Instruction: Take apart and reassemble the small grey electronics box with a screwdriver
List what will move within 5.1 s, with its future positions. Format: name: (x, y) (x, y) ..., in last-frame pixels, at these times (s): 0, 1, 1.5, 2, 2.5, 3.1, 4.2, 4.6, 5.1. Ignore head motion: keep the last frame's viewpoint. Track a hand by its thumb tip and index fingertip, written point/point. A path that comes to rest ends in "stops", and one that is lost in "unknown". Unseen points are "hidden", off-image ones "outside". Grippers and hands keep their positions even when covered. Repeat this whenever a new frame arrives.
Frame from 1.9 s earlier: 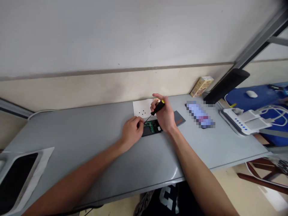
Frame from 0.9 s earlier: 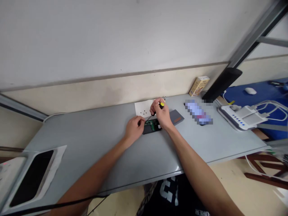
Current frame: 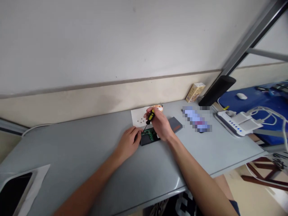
black and yellow screwdriver: (150, 119) (152, 116) (151, 117) (150, 118) (151, 120) (149, 120) (175, 127) (169, 131) (156, 136)
grey electronics box cover with orange lettering: (175, 125) (175, 125) (175, 125) (175, 125) (175, 125) (175, 125) (168, 129) (162, 134) (152, 137)
left hand: (140, 132)/(143, 132) (141, 132)/(143, 133) (141, 132)/(143, 133) (141, 133)/(143, 133) (141, 133)/(143, 133) (140, 133)/(143, 133) (143, 146)/(146, 129) (145, 146)/(144, 125) (146, 148)/(144, 123)
right hand: (156, 107)/(148, 111) (160, 105)/(151, 108) (157, 106)/(149, 107) (157, 108)/(149, 107) (158, 108)/(149, 110) (154, 108)/(147, 111) (178, 133)/(166, 122) (170, 141)/(162, 129) (158, 145)/(150, 132)

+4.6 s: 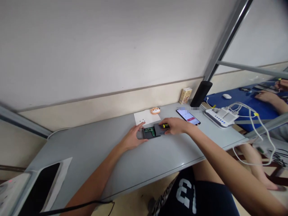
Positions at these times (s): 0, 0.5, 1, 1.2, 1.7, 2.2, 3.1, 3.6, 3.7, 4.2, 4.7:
black and yellow screwdriver: (165, 126) (155, 131) (153, 130) (165, 114) (158, 117) (160, 116) (159, 121) (156, 119) (156, 119) (162, 116) (169, 116)
grey electronics box base with circuit board: (151, 133) (150, 134) (147, 135) (152, 135) (152, 132) (151, 129) (151, 130) (151, 130) (151, 130) (152, 130) (155, 129)
grey electronics box cover with orange lettering: (160, 129) (152, 132) (149, 133) (152, 132) (151, 130) (150, 126) (150, 126) (150, 126) (151, 126) (151, 125) (155, 126)
left hand: (146, 140)/(145, 123) (147, 142)/(145, 122) (148, 142)/(147, 128) (149, 142)/(147, 131) (145, 133)/(146, 131) (145, 132)/(143, 125) (143, 131)/(143, 131) (144, 131)/(144, 129) (144, 131)/(144, 129) (144, 132)/(145, 129) (153, 128)/(154, 126)
right hand: (166, 134)/(160, 125) (157, 138)/(150, 128) (151, 135)/(146, 130) (167, 105)/(163, 108) (158, 114)/(157, 117) (164, 110)/(161, 115) (161, 114)/(160, 118) (157, 115)/(156, 119) (157, 115)/(156, 118) (165, 110)/(162, 115) (173, 109)/(171, 113)

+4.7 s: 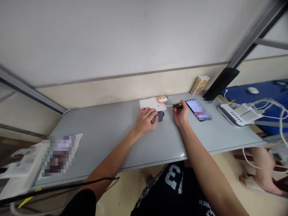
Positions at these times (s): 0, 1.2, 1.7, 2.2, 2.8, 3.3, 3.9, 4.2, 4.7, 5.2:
black and yellow screwdriver: (175, 106) (177, 108) (176, 104) (161, 107) (162, 106) (165, 104) (169, 106) (168, 107) stops
grey electronics box cover with orange lettering: (158, 115) (159, 113) (159, 114) (155, 115) (160, 123) (160, 121) (156, 115) stops
left hand: (156, 116)/(158, 115) (157, 117)/(161, 113) (156, 118)/(162, 114) (150, 120)/(155, 115) (154, 118)/(152, 117) (154, 128)/(157, 116) (149, 113)/(151, 114) (144, 111)/(148, 111) stops
right hand: (181, 99)/(179, 103) (182, 101)/(182, 105) (181, 97)/(177, 103) (162, 104)/(161, 106) (164, 104)/(161, 105) (170, 99)/(166, 103) (176, 98)/(172, 103) (173, 100)/(169, 105) (172, 100)/(169, 105) (171, 101)/(169, 105)

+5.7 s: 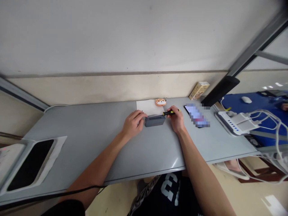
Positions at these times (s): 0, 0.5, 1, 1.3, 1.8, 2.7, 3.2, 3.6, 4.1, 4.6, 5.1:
black and yellow screwdriver: (166, 113) (168, 112) (158, 111) (157, 112) (167, 109) (173, 113) (172, 114) (174, 112) stops
grey electronics box cover with orange lettering: (155, 121) (154, 120) (153, 121) (153, 121) (154, 120) (151, 120) (152, 121) (152, 120) (150, 120) stops
left hand: (140, 118)/(148, 118) (138, 119)/(147, 119) (132, 114)/(140, 114) (138, 117)/(145, 118) (146, 123)/(153, 121) (149, 122)/(154, 117) (149, 122)/(155, 116) (150, 122)/(157, 117) (142, 117)/(145, 116) stops
right hand: (171, 107)/(170, 111) (174, 104)/(171, 110) (161, 109)/(160, 109) (159, 111)/(157, 110) (173, 105)/(170, 108) (180, 109)/(179, 111) (179, 110)/(179, 112) (181, 109)/(181, 111) stops

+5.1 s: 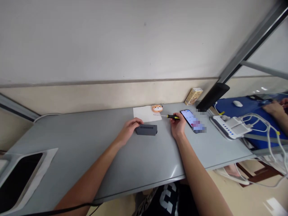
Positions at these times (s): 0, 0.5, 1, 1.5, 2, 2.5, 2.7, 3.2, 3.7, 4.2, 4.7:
black and yellow screwdriver: (171, 116) (171, 119) (177, 138) (175, 140) (165, 142) (164, 141) (165, 141) (165, 141) (165, 141) (170, 138) (173, 138)
grey electronics box cover with orange lettering: (146, 130) (149, 127) stops
left hand: (139, 124)/(142, 125) (143, 128)/(143, 122) (144, 125)/(144, 125) (144, 127)/(144, 127) (144, 127)/(147, 125) (144, 129)/(147, 130) (145, 130)/(147, 131) (143, 130)/(145, 131) (145, 132)/(147, 133) (150, 135)/(151, 136) (140, 119)/(140, 119)
right hand: (176, 114)/(176, 115) (179, 116)/(176, 117) (186, 133)/(180, 138) (182, 134)/(177, 139) (169, 139)/(166, 141) (169, 139)/(166, 141) (169, 139)/(165, 141) (169, 139)/(166, 141) (170, 139)/(167, 141) (177, 135)/(171, 137) (180, 134)/(174, 135)

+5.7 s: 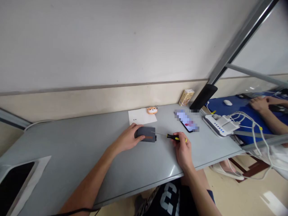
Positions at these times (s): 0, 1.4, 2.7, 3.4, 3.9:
black and yellow screwdriver: (172, 137) (158, 133) (166, 124) stops
grey electronics box cover with orange lettering: (146, 134) (139, 139) stops
left hand: (144, 135)/(144, 127) (140, 129)/(143, 130) (134, 121)/(134, 121) (132, 122)/(132, 122) (134, 123)/(135, 123)
right hand: (180, 132)/(174, 135) (160, 121)/(158, 130) (173, 115)/(170, 120) stops

